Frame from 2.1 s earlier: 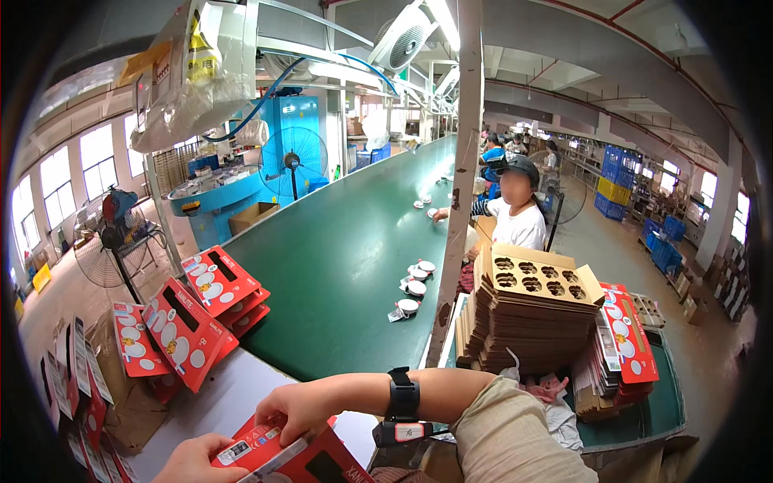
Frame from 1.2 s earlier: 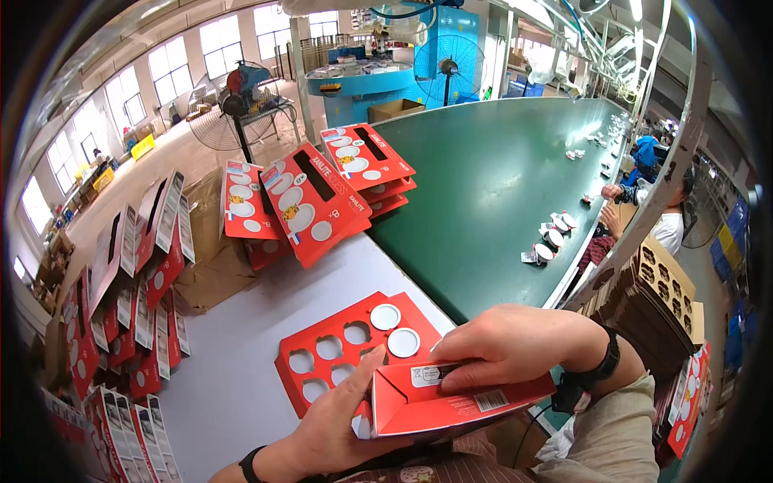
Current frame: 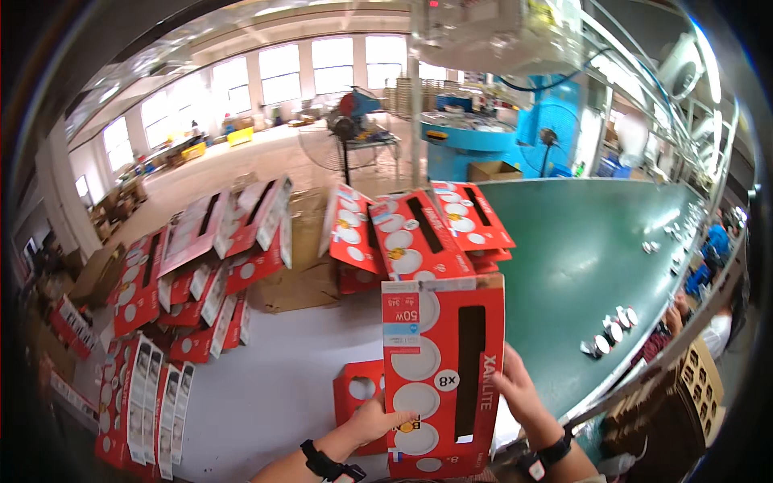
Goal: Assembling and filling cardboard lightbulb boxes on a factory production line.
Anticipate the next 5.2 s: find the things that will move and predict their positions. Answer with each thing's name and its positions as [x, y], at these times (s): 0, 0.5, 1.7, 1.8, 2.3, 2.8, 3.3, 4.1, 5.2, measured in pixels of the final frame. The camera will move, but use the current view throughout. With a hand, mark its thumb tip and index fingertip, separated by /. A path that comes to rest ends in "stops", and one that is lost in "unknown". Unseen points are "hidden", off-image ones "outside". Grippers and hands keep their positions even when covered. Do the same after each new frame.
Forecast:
red Xanlite lightbulb box: [442, 374] [423, 355] [384, 221] stops
red eight-hole cardboard insert: [360, 398] [360, 398] [360, 398] [360, 398] [360, 398] [393, 401] [401, 397] stops
round white spotlight bulb: [600, 345] [600, 345] [600, 345] [600, 345] [600, 345] [600, 345] [588, 355] [551, 352] [415, 463]
left hand: [414, 414]/[409, 394] [398, 413]/[395, 394] [326, 434]/[320, 418] [326, 433]/[319, 418] [321, 434]/[317, 419] [311, 416]/[307, 408] [308, 421]/[304, 420] [305, 422]/[300, 414] [407, 473]/[412, 448]
right hand: [491, 374]/[494, 342] [474, 363]/[471, 340] [444, 212]/[442, 211] [448, 217]/[445, 216] [506, 371]/[505, 366] [480, 393]/[477, 390] [595, 353]/[599, 368] [549, 352]/[551, 350] [423, 469]/[417, 453]

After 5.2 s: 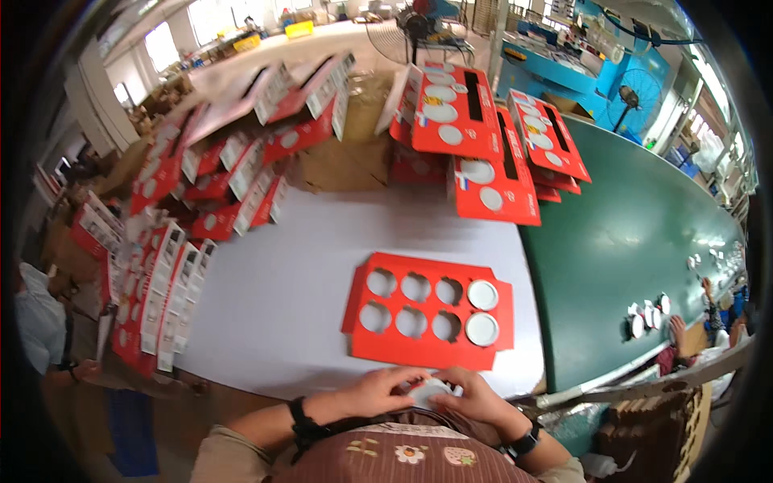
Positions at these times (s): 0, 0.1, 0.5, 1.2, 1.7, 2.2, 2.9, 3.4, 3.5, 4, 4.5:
red eight-hole cardboard insert: [429, 309] [429, 309] [429, 311] [413, 328] [410, 338] [410, 334] [490, 317] [503, 333] [505, 335] [519, 344] [451, 324]
round white spotlight bulb: [429, 392] [432, 390] [478, 320] [433, 311] [428, 321] [432, 322] hidden hidden hidden hidden [435, 318]
left hand: [416, 401]/[429, 373] [417, 401]/[431, 371] [419, 309]/[411, 289] [404, 330]/[397, 315] [410, 338]/[405, 322] [413, 337]/[412, 321] [402, 321]/[400, 307] [399, 322]/[397, 313] [398, 323]/[397, 314] [399, 324]/[398, 323] [411, 332]/[404, 311]
right hand: [433, 399]/[432, 379] [435, 396]/[433, 377] [484, 319]/[480, 313] [441, 310]/[446, 302] [441, 320]/[447, 306] [446, 323]/[447, 314] [423, 312]/[420, 304] [416, 326]/[423, 303] [417, 321]/[423, 301] [414, 315]/[416, 315] [452, 353]/[448, 326]

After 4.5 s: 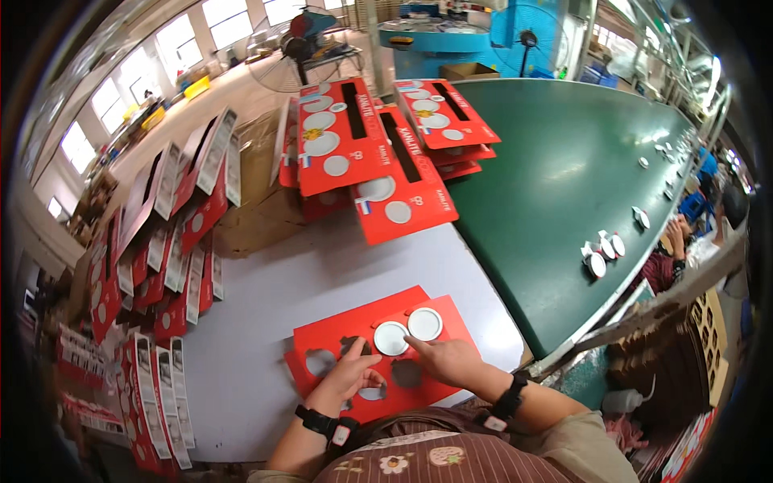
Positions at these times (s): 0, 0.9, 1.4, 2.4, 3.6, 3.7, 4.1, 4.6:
red eight-hole cardboard insert: [384, 356] [484, 357] stops
round white spotlight bulb: [595, 264] [589, 268] [568, 261] hidden hidden hidden hidden hidden
left hand: [377, 357]/[366, 337] [335, 349]/[326, 335] [343, 348]/[338, 349] [370, 382]/[370, 358] [374, 379]/[372, 353] [373, 377]/[371, 352] [369, 376]/[365, 350] [363, 363]/[362, 346]
right hand: [423, 361]/[409, 338] [582, 265]/[599, 275] [562, 262]/[572, 270] [386, 384]/[389, 369] [395, 366]/[399, 362] [394, 368]/[397, 362] [392, 366]/[395, 360] [390, 361]/[394, 358]

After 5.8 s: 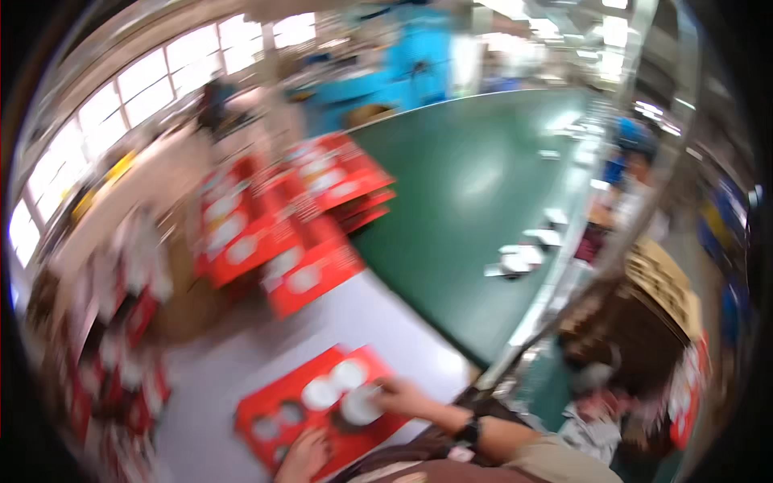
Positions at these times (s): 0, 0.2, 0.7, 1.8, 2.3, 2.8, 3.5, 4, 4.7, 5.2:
red eight-hole cardboard insert: [320, 413] [320, 413] [323, 423] [372, 378] [369, 380] [370, 386] [365, 388] [329, 386] stops
round white spotlight bulb: [360, 406] [369, 408] [359, 430] hidden hidden hidden hidden [340, 408] stops
round white spotlight bulb: [515, 263] [515, 263] [515, 263] [515, 263] [515, 263] [515, 263] [515, 263] [515, 263] [496, 283] [454, 306]
left hand: [320, 432]/[322, 426] [335, 438]/[335, 437] [343, 441]/[343, 437] [334, 439]/[335, 437] [331, 445]/[338, 438] [331, 445]/[334, 432] [331, 427]/[337, 429] [330, 419]/[319, 422] [322, 432]/[315, 423] [311, 433]/[311, 423]
right hand: [368, 398]/[364, 392] [372, 401]/[371, 395] [363, 423]/[367, 412] [354, 420]/[351, 418] [352, 424]/[356, 418] [351, 418]/[348, 403] [362, 424]/[357, 405] [382, 400]/[377, 392] [500, 281]/[505, 284] [463, 300]/[464, 298]

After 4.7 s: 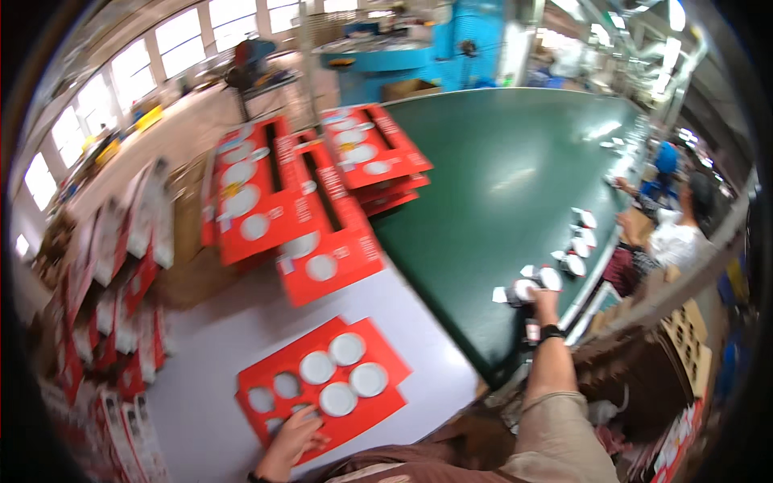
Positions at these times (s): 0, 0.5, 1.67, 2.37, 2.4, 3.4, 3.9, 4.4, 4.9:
red Xanlite lightbulb box: [258, 188] [258, 188] [258, 188] [258, 188] [258, 188] [286, 316] [200, 378] [192, 405] hidden
red Xanlite lightbulb box: [326, 232] [326, 232] [326, 232] [326, 232] [326, 232] [326, 232] [315, 266] [293, 210] [280, 165]
round white spotlight bulb: [524, 291] [480, 314] hidden [367, 394] [369, 394] [431, 346] [402, 315] [357, 257] [319, 182]
left hand: [318, 422]/[312, 409] [307, 421]/[308, 410] [316, 414]/[309, 392] [287, 393]/[283, 380] [290, 391]/[286, 378] [258, 370]/[257, 352] [199, 432]/[194, 413] [205, 454]/[205, 441] unknown
right hand: [528, 289]/[532, 293] [489, 306]/[491, 304] [338, 406]/[334, 393] [383, 380]/[379, 376] [384, 380]/[379, 376] [446, 343]/[433, 337] [417, 315]/[405, 308] [379, 258]/[367, 254] [342, 186]/[333, 185]

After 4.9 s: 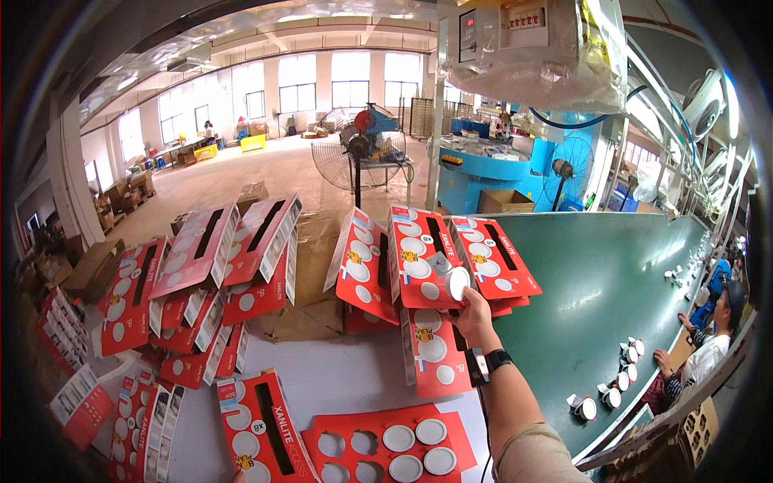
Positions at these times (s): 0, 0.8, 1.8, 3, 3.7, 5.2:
red Xanlite lightbulb box: [425, 258] [441, 333] [451, 318] [442, 293] stops
round white spotlight bulb: [458, 284] [483, 408] [476, 394] [451, 368] [460, 390] [432, 465]
right hand: [466, 290]/[456, 286] [492, 403]/[479, 399] [480, 384]/[472, 373] [458, 357]/[450, 351] [468, 379]/[456, 379] [435, 456]/[430, 453]

